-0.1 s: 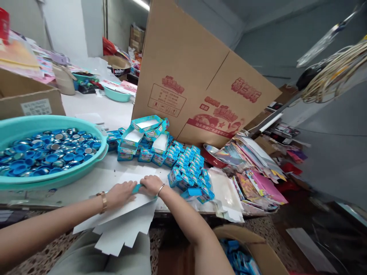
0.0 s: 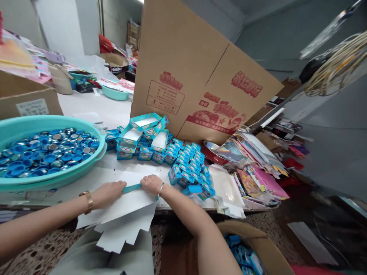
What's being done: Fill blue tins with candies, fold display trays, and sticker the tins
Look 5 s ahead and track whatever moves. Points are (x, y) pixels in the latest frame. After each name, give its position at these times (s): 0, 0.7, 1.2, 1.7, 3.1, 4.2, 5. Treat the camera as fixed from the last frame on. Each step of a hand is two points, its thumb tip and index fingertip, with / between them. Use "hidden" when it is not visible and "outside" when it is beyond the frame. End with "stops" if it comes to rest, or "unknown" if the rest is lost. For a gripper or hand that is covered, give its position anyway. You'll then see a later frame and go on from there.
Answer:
blue cardboard display tray: (120, 205) (132, 201) (131, 203) (128, 207) (125, 211) (123, 203) (177, 155)
left hand: (124, 192)/(125, 192) (122, 176)/(122, 172) (124, 184)/(130, 169) (124, 183)/(134, 171) (132, 183)/(134, 176) (112, 191)/(117, 193) (97, 191)/(97, 180)
right hand: (142, 187)/(142, 185) (134, 185)/(128, 172) (144, 173)/(144, 178) (145, 173)/(144, 171) (141, 179)/(140, 178) (138, 185)/(136, 185) (180, 163)/(178, 165)

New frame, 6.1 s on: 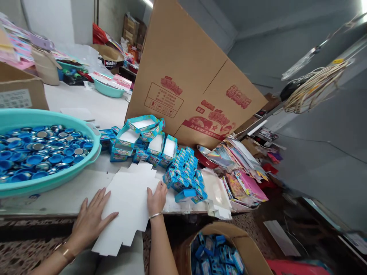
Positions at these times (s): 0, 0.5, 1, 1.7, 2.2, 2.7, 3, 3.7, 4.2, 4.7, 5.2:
blue cardboard display tray: (127, 208) (137, 211) (130, 216) (133, 214) (126, 218) (117, 218) (111, 213) (114, 206) (126, 217) (126, 213) (124, 217)
left hand: (114, 211)/(110, 192) (118, 185)/(110, 170) (117, 168)/(124, 161) (136, 171)/(132, 164) (133, 168)/(137, 166) (131, 179)/(134, 174) (125, 192)/(130, 188) (116, 191)/(118, 188) (116, 198)/(115, 177) (128, 187)/(123, 171) (126, 187)/(129, 177)
right hand: (151, 188)/(159, 181) (163, 181)/(165, 179) (156, 185)/(156, 175) (150, 176)/(150, 174) (139, 178)/(139, 177) (138, 178)/(140, 177) (139, 182)/(141, 183) (125, 191)/(126, 188) (136, 191)/(138, 176) (142, 176)/(141, 176) (131, 184)/(131, 182)

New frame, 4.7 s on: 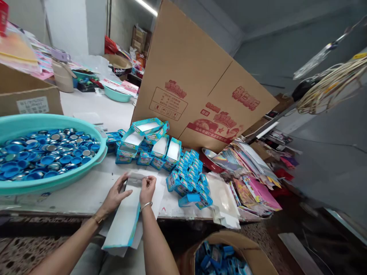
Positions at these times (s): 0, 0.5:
left hand: (131, 189)/(127, 173) (129, 189)/(133, 179)
right hand: (145, 178)/(144, 178) (134, 187)/(134, 184)

